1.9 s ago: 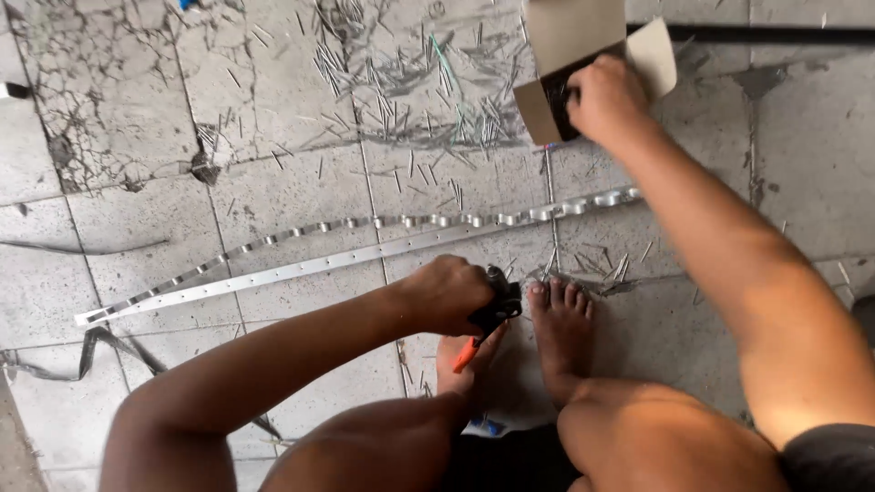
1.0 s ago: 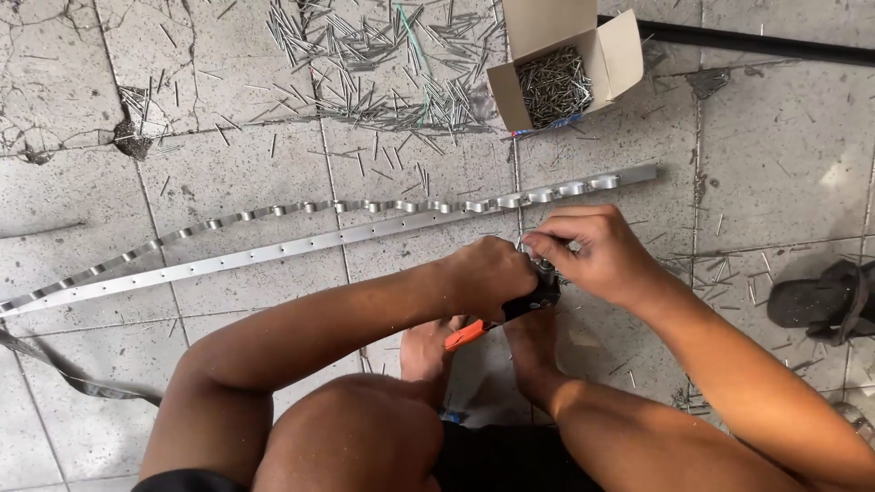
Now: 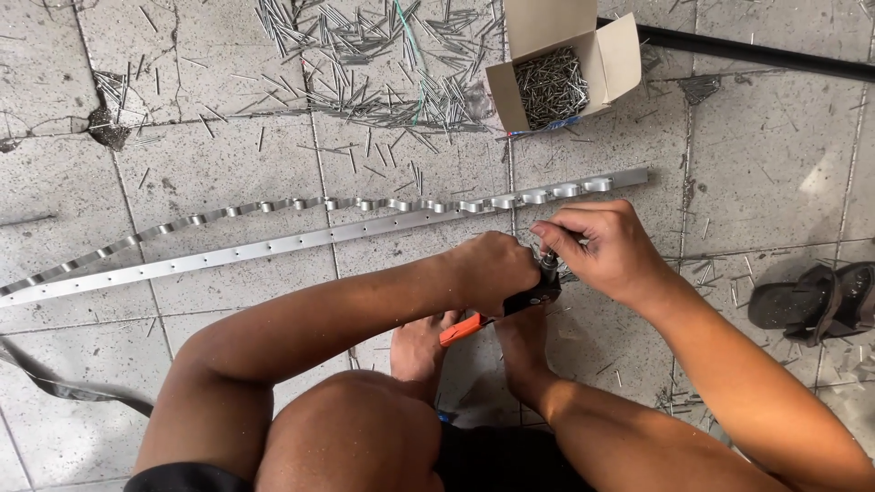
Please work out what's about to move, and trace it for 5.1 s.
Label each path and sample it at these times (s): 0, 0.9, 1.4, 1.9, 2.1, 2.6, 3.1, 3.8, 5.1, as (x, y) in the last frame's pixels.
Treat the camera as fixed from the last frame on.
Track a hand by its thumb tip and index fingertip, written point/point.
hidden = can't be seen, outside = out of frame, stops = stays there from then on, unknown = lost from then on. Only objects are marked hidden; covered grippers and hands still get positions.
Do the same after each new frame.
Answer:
black hand riveter with orange handles: (517, 301) (569, 248) (541, 254) (546, 234) (557, 239) (548, 267) (556, 268) (555, 262) (548, 263)
left hand: (495, 299)/(510, 284) (467, 229)/(469, 188) (449, 207)/(451, 207) (451, 226)/(459, 209) (509, 291)/(494, 254) (509, 211)/(547, 248) (519, 226)/(548, 256) (527, 208)/(542, 233) (510, 209)/(552, 237)
right hand: (538, 221)/(545, 250) (581, 267)/(571, 300) (553, 270)/(545, 307) (563, 255)/(592, 289) (563, 262)/(591, 293) (566, 331)/(598, 341) (604, 347)/(621, 356) (579, 323)/(588, 300) (570, 331)/(588, 334)

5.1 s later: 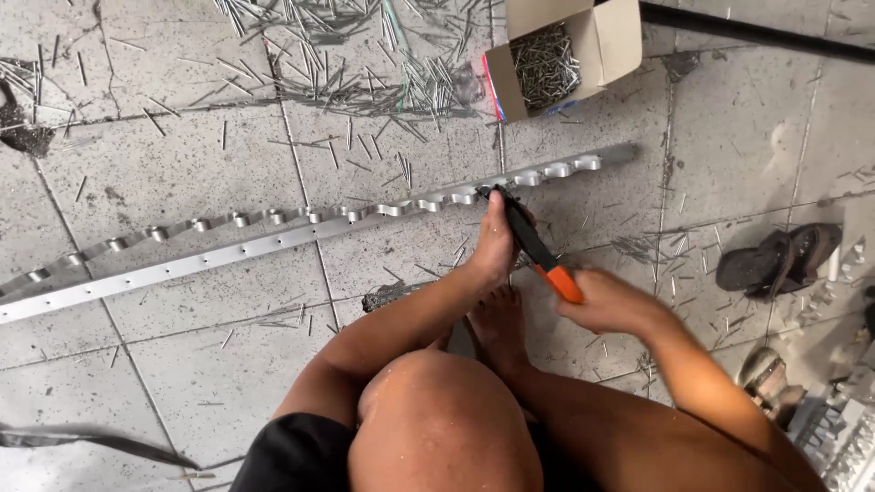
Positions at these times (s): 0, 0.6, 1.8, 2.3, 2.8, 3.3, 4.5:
left hand: (493, 192)/(534, 218) (509, 194)/(521, 210) (503, 178)/(532, 207) (509, 191)/(525, 216) (523, 182)/(523, 203) (517, 180)/(528, 204) (527, 182)/(523, 199)
right hand: (560, 312)/(574, 313) (581, 321)/(594, 313) (529, 293)/(545, 293) (524, 299)/(543, 318) (535, 318)/(547, 324) (527, 313)/(547, 301) (539, 309)/(557, 308)

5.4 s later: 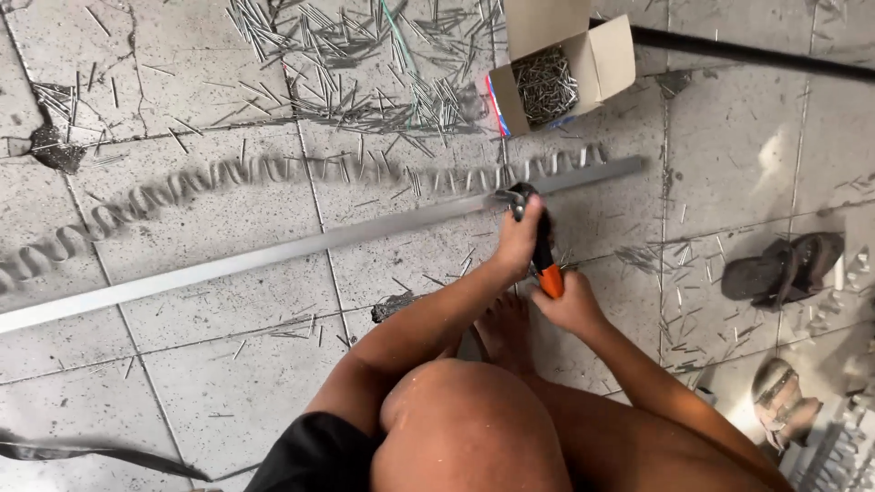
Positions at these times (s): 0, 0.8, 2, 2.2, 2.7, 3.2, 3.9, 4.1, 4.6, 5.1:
black hand riveter with orange handles: (540, 246) (456, 272) (451, 303) (475, 301) (472, 299) (482, 221) (511, 244) (507, 245) (514, 240) (522, 235)
aluminium bar with wavy metal strip: (325, 238) (298, 246) (315, 240) (315, 240) (315, 240) (315, 240) (293, 228) stops
small metal rivet: hidden hidden (513, 81) (521, 195) (508, 254) hidden hidden hidden hidden hidden
left hand: (539, 194)/(540, 213) (467, 303)/(448, 257) (451, 328)/(426, 283) (455, 329)/(459, 285) (443, 324)/(456, 280) (512, 215)/(483, 199) (423, 205)/(416, 194) (420, 196)/(416, 195) (423, 199)/(417, 194) (426, 202)/(419, 192)
right hand: (533, 291)/(552, 300) (513, 205)/(508, 157) (523, 84)/(519, 80) (536, 193)/(530, 189) (513, 274)/(495, 248) (492, 300)/(496, 288) (523, 278)/(522, 298) (517, 281)/(517, 302) (526, 268)/(523, 293) (538, 264)/(539, 278)

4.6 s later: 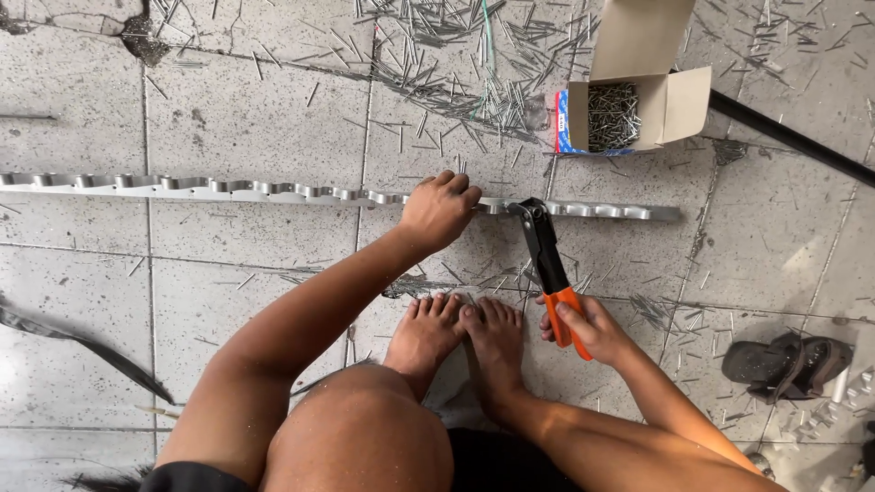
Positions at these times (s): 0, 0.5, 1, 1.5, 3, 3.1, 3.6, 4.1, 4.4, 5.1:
black hand riveter with orange handles: (551, 271) (556, 269) (562, 254) (580, 230) (549, 242) (547, 245) (548, 237) (548, 235) (553, 241) (545, 234)
left hand: (471, 208)/(468, 201) (473, 211)/(470, 200) (473, 207)/(473, 200) (487, 208)/(476, 195) (479, 204)/(484, 194) (478, 205)/(482, 194) (475, 207)/(483, 198) (486, 215)/(488, 198) (496, 201)/(495, 198) (489, 205)/(493, 199)
right hand: (558, 300)/(544, 324) (566, 300)/(560, 315) (574, 282)/(580, 304) (595, 241)/(596, 272) (539, 255)/(557, 236) (541, 254)/(557, 233) (534, 245)/(557, 220) (534, 238)/(557, 213) (534, 230)/(559, 207) (526, 232)/(556, 203)

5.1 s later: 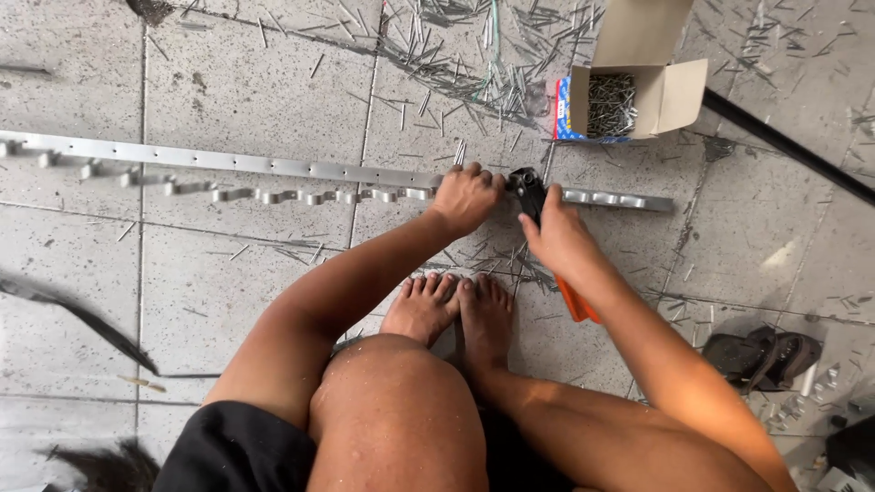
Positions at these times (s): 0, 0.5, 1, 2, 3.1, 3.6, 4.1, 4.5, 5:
black hand riveter with orange handles: (541, 221) (530, 223) (534, 259) (531, 250) (535, 253) (531, 256) (536, 262) (539, 261) (537, 250)
aluminium bar with wavy metal strip: (349, 178) (345, 170) (353, 178) (358, 171) (357, 173) (357, 173) (361, 181) (370, 175) (369, 171)
left hand: (485, 192)/(489, 186) (499, 250)/(489, 225) (504, 193)/(526, 218) (514, 188)/(531, 218) (521, 193)/(537, 221) (512, 190)/(532, 219) (509, 196)/(535, 222) (519, 197)/(543, 229) (522, 190)/(539, 216)
right hand: (524, 218)/(553, 191) (522, 235)/(546, 213) (531, 303)/(553, 276) (523, 305)/(539, 304) (524, 295)/(536, 296) (519, 303)/(544, 301) (527, 321)/(547, 321) (541, 331)/(554, 334) (524, 287)/(534, 292)

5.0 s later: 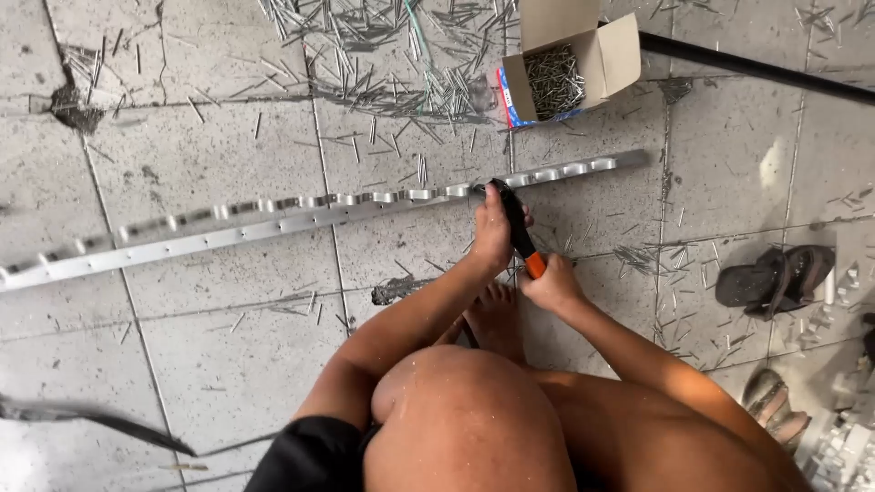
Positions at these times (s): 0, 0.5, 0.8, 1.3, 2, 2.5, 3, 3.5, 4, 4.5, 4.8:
black hand riveter with orange handles: (521, 236) (626, 237) (548, 251) (455, 270) (456, 279) (481, 281) (485, 285) (492, 213) (495, 216) (474, 209) (480, 207)
aluminium bar with wavy metal strip: (325, 212) (313, 209) (313, 209) (313, 209) (313, 209) (313, 209) (313, 209) (313, 209) (288, 199) (276, 211) (262, 214)
small metal rivet: hidden hidden hidden hidden hidden (509, 200) (501, 214) (411, 153) hidden hidden hidden
left hand: (486, 183)/(513, 202) (629, 244)/(612, 221) (562, 255)/(543, 229) (452, 295)/(445, 260) (453, 293)/(439, 268) (461, 297)/(470, 260) (465, 300)/(479, 264) (516, 179)/(494, 196) (415, 191)/(412, 178) (413, 186)/(411, 179) (451, 241)/(428, 223)
right hand: (520, 274)/(532, 277) (683, 349)/(689, 373) (561, 327)/(586, 323) (549, 85)/(541, 82) (562, 96)/(554, 76) (510, 217)/(493, 185) (517, 220)/(497, 194) (485, 270)/(482, 267) (517, 237)/(518, 260) (497, 234)/(527, 250) (496, 231)/(530, 255)

